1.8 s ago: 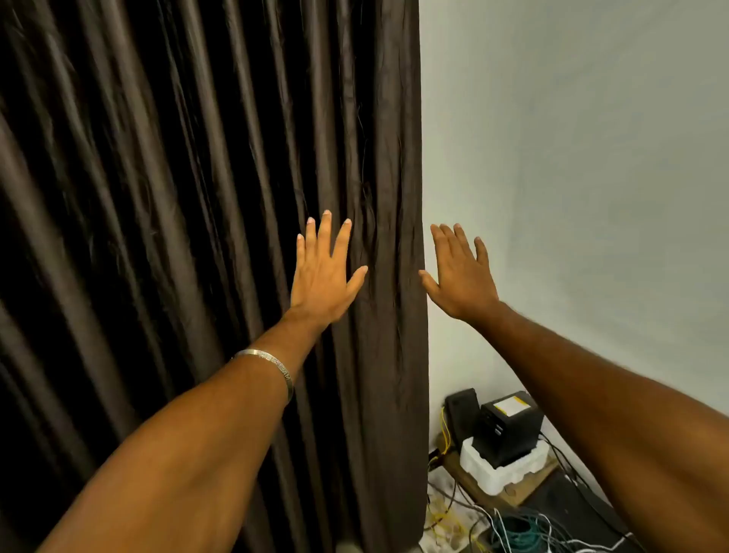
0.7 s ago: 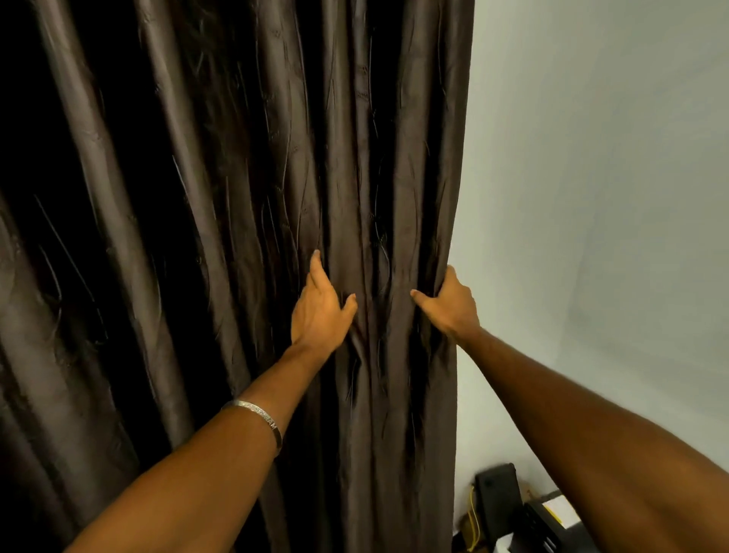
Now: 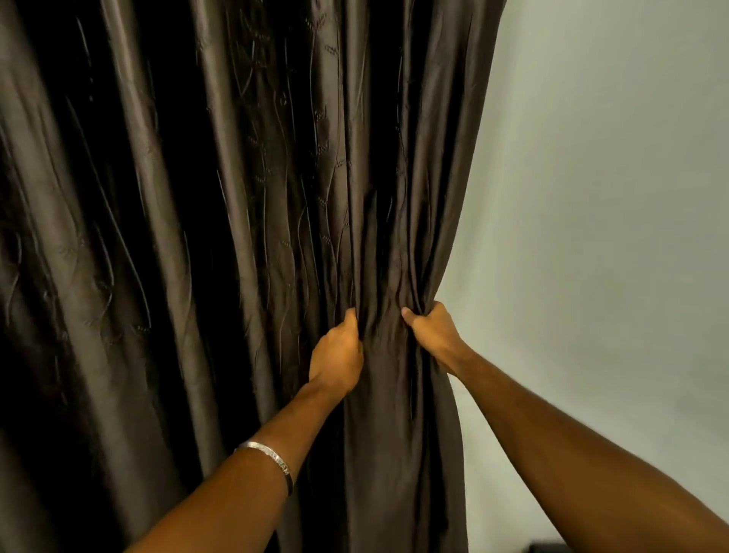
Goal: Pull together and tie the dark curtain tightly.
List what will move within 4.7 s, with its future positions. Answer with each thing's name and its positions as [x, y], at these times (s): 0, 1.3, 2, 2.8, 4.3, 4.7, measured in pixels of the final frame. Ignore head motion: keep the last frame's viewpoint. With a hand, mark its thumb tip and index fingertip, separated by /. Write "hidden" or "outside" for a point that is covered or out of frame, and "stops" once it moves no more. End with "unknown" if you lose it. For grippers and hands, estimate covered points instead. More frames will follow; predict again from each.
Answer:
dark brown curtain: [387, 285] [335, 266] [315, 257] [321, 264] [331, 262] [327, 252]
left hand: [353, 335]/[347, 305] [302, 368]/[315, 336] [297, 362]/[298, 341] [322, 318]/[288, 282] [334, 310]/[315, 279] [324, 296]/[282, 286]
right hand: [403, 308]/[416, 305] [304, 298]/[309, 296] [273, 296]/[282, 292] [276, 342]/[277, 311] [313, 303]/[300, 306] [334, 288]/[333, 294]

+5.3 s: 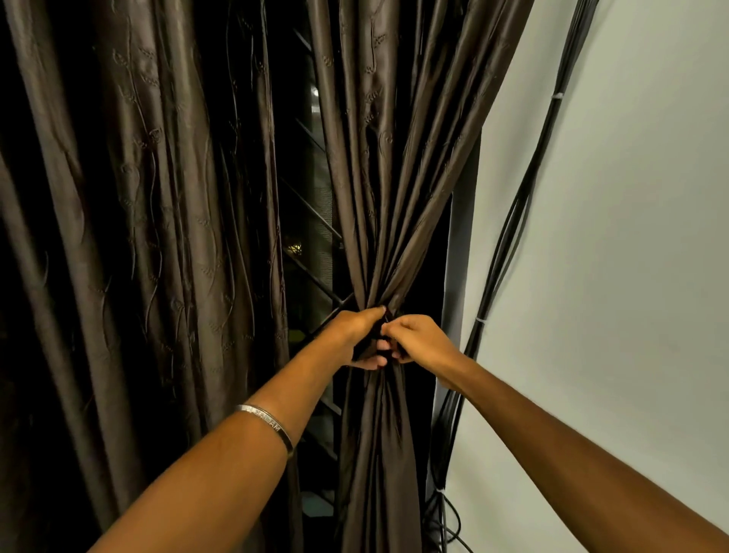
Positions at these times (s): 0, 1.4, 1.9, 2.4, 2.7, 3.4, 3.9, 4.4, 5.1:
dark brown curtain: [383, 274] [375, 270] [377, 272] [375, 276] [377, 278] [377, 275] [377, 277] [382, 274] [395, 266]
brown fabric curtain tie: [386, 324] [386, 325] [382, 331] [378, 324] [377, 328] [371, 328] [371, 325] [378, 325] [393, 303]
left hand: [387, 311]/[386, 334] [378, 310]/[385, 317] [377, 307]/[383, 324] [381, 316]/[384, 329] [382, 325]/[386, 331] [384, 334]/[379, 331] [380, 333]/[375, 325] [375, 333]/[377, 322] [368, 312]/[372, 309]
right hand: [384, 325]/[381, 340] [392, 322]/[400, 341] [382, 333]/[379, 337] [380, 314]/[376, 332] [381, 326]/[377, 331] [383, 324]/[376, 317] [378, 317]/[377, 321] [384, 326]/[383, 314] [415, 276]/[419, 293]

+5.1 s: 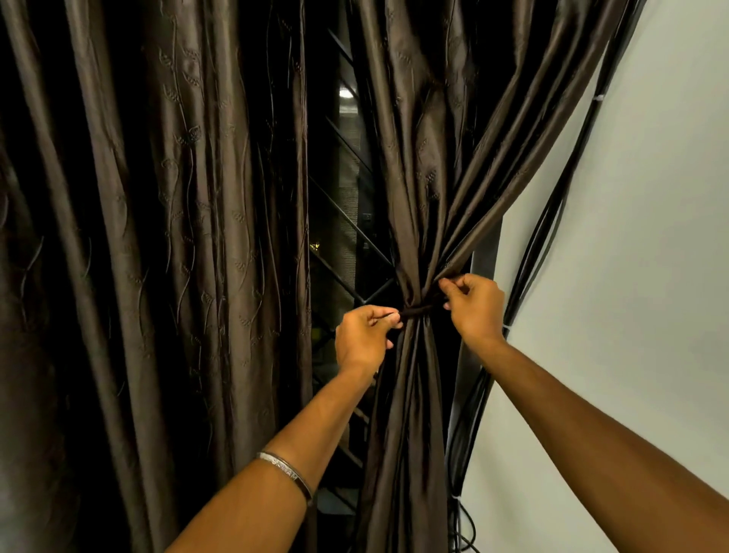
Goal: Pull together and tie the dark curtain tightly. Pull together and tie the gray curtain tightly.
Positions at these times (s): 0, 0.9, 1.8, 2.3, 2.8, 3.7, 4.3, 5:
dark brown curtain: [424, 268] [425, 278] [426, 278] [403, 280] [283, 259] stops
dark brown curtain: [165, 274] [165, 274] [165, 274] [157, 296] [57, 284] [54, 261] [110, 256] [61, 257]
brown fabric curtain tie: [419, 306] [407, 325] stops
left hand: [393, 313]/[397, 310] [429, 375]/[409, 342] [412, 392]/[375, 373] [326, 385]/[307, 378] [221, 370]/[207, 348] [239, 373]/[245, 344] [170, 341]/[137, 323] [213, 380]/[215, 346]
right hand: [442, 279]/[445, 296] [381, 347]/[390, 332] [381, 355]/[415, 377] [355, 379]/[375, 374] [254, 326]/[320, 298] [215, 329]/[243, 319] [288, 319]/[300, 316] [234, 327]/[249, 330]

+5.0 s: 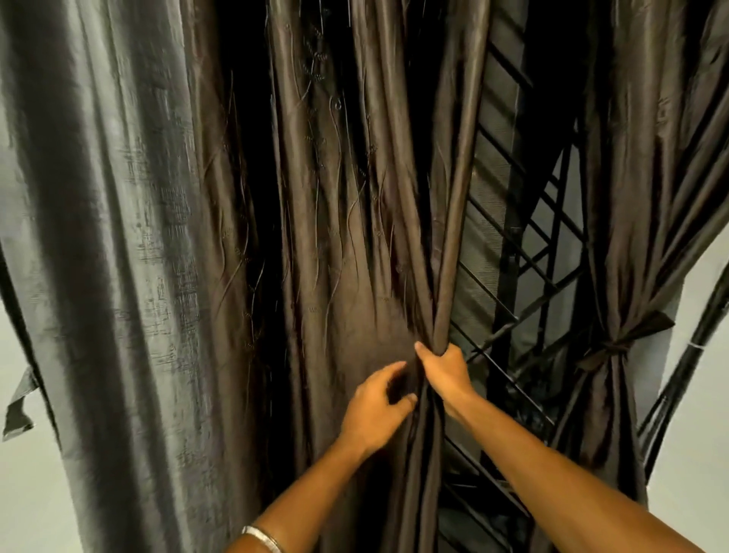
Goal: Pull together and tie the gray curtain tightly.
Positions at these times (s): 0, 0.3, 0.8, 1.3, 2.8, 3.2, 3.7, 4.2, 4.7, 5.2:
dark brown curtain: [336, 279] [341, 277] [338, 282] [342, 283] [351, 208] [350, 225] [340, 208] [332, 206] [341, 209] [333, 207]
left hand: [411, 396]/[403, 362] [331, 363]/[295, 347] [393, 397]/[401, 356] [286, 350]/[235, 343] [370, 224]/[331, 210] [378, 179]/[362, 186] [371, 153]/[350, 181] [371, 171]/[347, 182] [360, 170]/[364, 184] [354, 162]/[358, 175]
right hand: [416, 343]/[422, 346] [429, 344]/[437, 340] [359, 353]/[373, 342] [392, 342]/[403, 342] [326, 276]/[360, 232] [330, 215]/[323, 202] [315, 215]/[324, 195] [289, 231]/[317, 199] [384, 195]/[376, 190] [344, 191]/[330, 177]

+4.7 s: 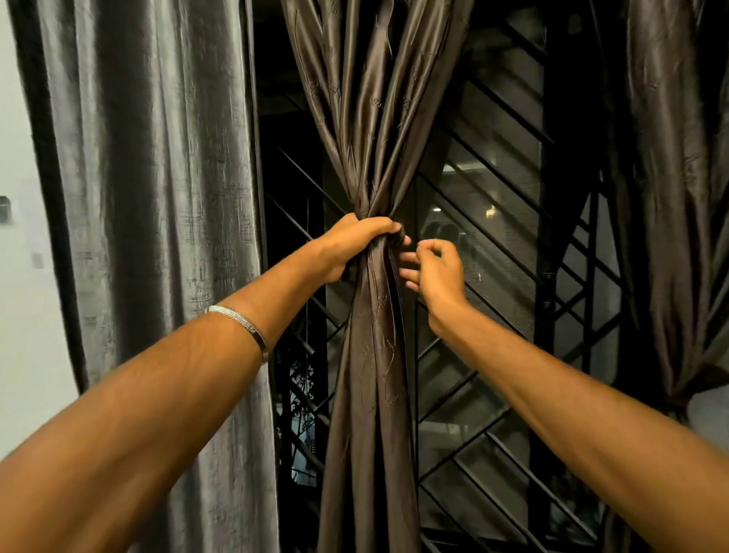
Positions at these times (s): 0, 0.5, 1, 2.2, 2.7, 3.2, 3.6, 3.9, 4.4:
dark brown curtain: [378, 262] [370, 261] [374, 261] [387, 268] [397, 255] [396, 253] [398, 256] stops
brown fabric curtain tie with white tag: [313, 279] [313, 279] [313, 279] [313, 279] [313, 279] [313, 279] [359, 298] [362, 292] [339, 291]
left hand: [398, 231]/[401, 241] [393, 225]/[396, 234] [394, 230]/[391, 234] [397, 232]/[406, 248] [399, 206]/[419, 250] [363, 238]/[368, 240] [370, 235]/[388, 241] [379, 256]/[370, 267] [343, 277]/[340, 285]
right hand: [420, 250]/[412, 246] [383, 249]/[370, 236] [418, 230]/[415, 247] [389, 244]/[396, 244] [376, 259]/[399, 244] [401, 258]/[400, 242] [410, 257]/[405, 248] [412, 257]/[406, 248] [416, 257]/[411, 250]

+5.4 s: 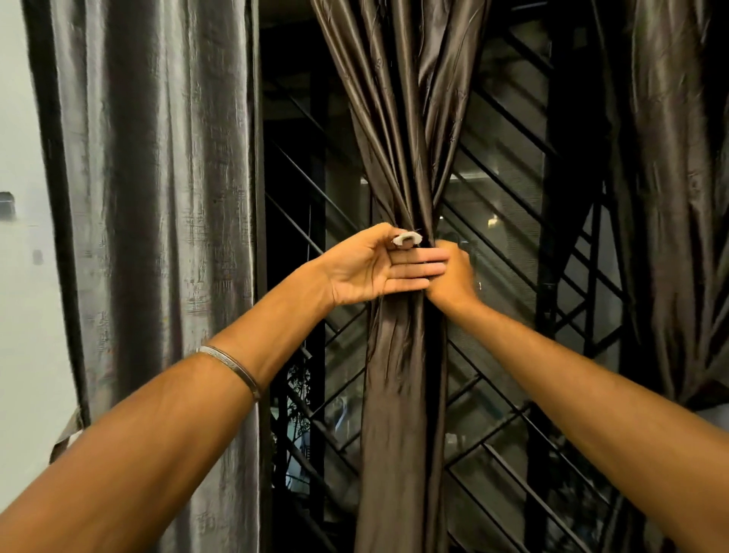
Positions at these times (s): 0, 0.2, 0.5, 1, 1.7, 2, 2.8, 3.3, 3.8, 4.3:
dark brown curtain: [408, 268] [403, 279] [399, 277] [400, 285] [391, 281] [389, 282] [386, 288] [386, 296] [391, 297] [392, 293]
brown fabric curtain tie with white tag: [404, 237] [423, 228] [412, 235] [412, 235] [406, 239] [407, 247] [389, 263] [388, 257] [392, 248] [388, 248]
left hand: [410, 240]/[422, 249] [414, 228]/[439, 235] [396, 232]/[413, 235] [398, 231]/[414, 241] [408, 241]/[410, 249] [400, 245]/[402, 248] [387, 241]/[389, 248] [391, 252]/[393, 259] [389, 256]/[392, 255] [393, 256]/[388, 261]
right hand: [424, 260]/[419, 268] [409, 273]/[399, 261] [425, 269]/[409, 268] [430, 244]/[415, 238] [417, 233]/[418, 234] [420, 245]/[416, 246] [390, 266]/[389, 267] [387, 246]/[385, 252] [397, 257]/[404, 244] [392, 247]/[390, 243]

